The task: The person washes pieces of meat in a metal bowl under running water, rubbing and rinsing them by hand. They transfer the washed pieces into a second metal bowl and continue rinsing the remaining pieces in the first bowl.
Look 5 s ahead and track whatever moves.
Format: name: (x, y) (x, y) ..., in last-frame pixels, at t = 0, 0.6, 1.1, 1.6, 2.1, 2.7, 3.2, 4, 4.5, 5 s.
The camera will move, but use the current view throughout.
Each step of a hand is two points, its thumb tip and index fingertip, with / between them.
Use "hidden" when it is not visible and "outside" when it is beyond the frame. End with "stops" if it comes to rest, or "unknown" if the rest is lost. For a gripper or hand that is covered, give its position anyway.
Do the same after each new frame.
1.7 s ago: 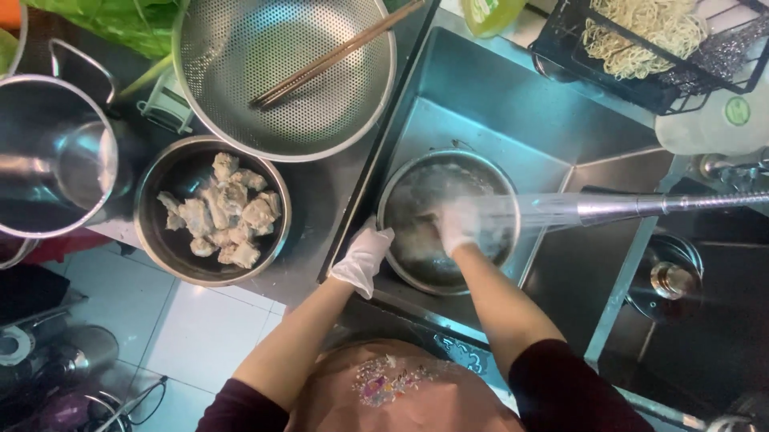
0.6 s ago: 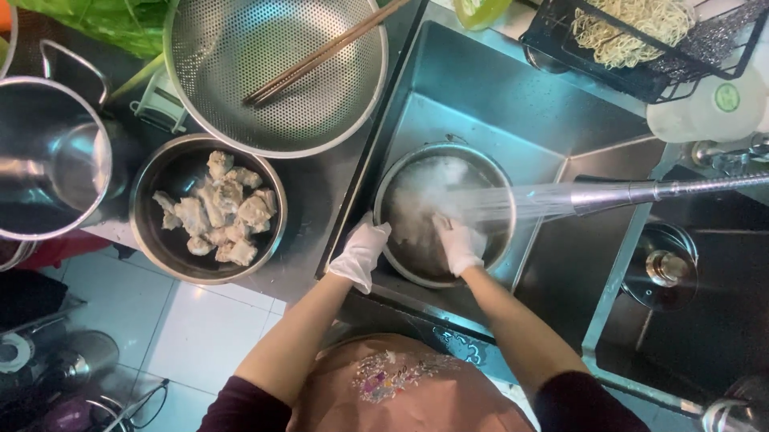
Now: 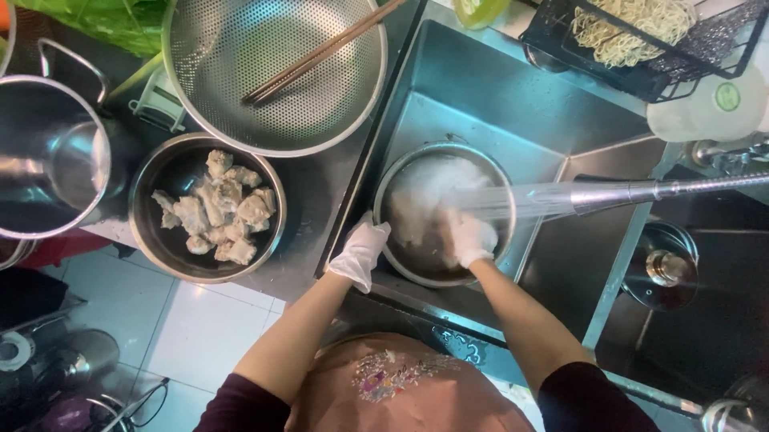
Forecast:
long orange-tan meat piece: (412, 223) (418, 229) (421, 233) (421, 232) (428, 211) (423, 216) (425, 218) (414, 209) (424, 196) (416, 213)
right hand: (447, 213)/(454, 218) (410, 216)/(409, 207) (439, 215)/(446, 211) (433, 208)/(440, 201) (426, 203)/(432, 182) (438, 202)/(444, 206) (419, 210)/(423, 209) (427, 228)/(430, 214) (427, 199)/(439, 172) (419, 227)/(421, 214)

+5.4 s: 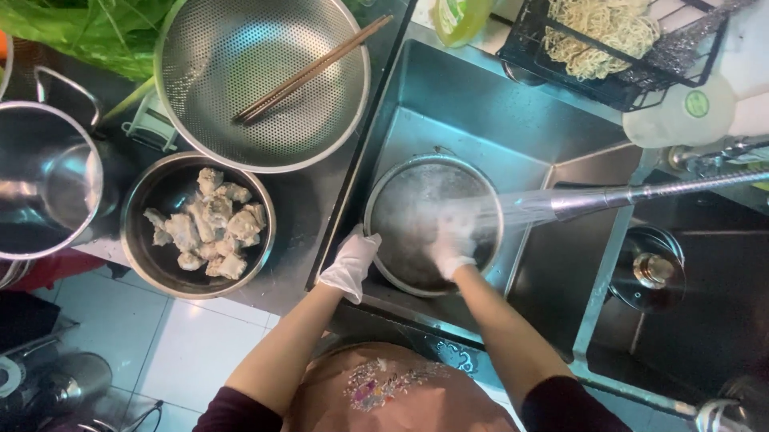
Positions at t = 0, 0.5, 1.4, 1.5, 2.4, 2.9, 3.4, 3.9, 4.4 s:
long orange-tan meat piece: (421, 230) (455, 242) (455, 242) (440, 217) (422, 214) (425, 210) (437, 197) (415, 216) (416, 222)
pinkish meat piece: hidden hidden (426, 245) (426, 245) (419, 249) (411, 250) (425, 243) hidden hidden
left hand: (380, 237)/(366, 236) (377, 234)/(365, 229) (378, 236)/(364, 232) (380, 235)/(365, 230) (377, 236)/(363, 231) (380, 244)/(370, 243) (385, 253)/(375, 246) (397, 250)/(388, 239) (414, 250)/(403, 242)
right hand: (417, 243)/(436, 218) (513, 230)/(511, 217) (521, 215)/(552, 206) (441, 207)/(477, 197) (412, 229)/(433, 204) (424, 246)/(411, 231) (415, 228)/(436, 215) (395, 241)/(395, 234) (410, 240)/(402, 232)

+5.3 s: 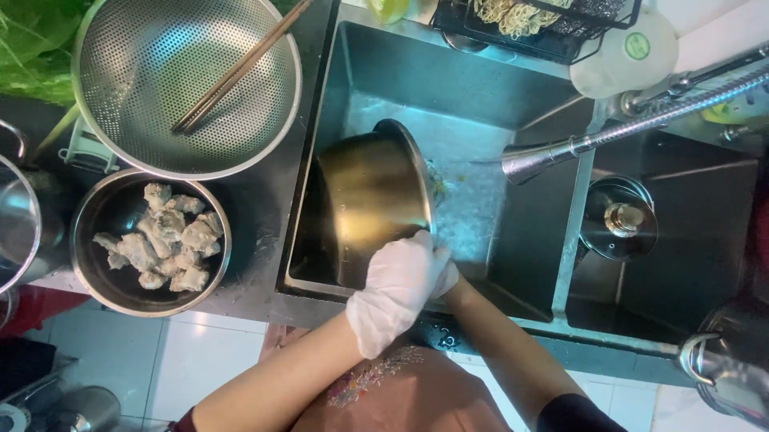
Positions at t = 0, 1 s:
steel mixing bowl with golden outside: (375, 202) (396, 202)
left hand: (447, 250)/(429, 254) (344, 238)/(336, 234)
right hand: (392, 225)/(386, 224) (433, 220)/(429, 226)

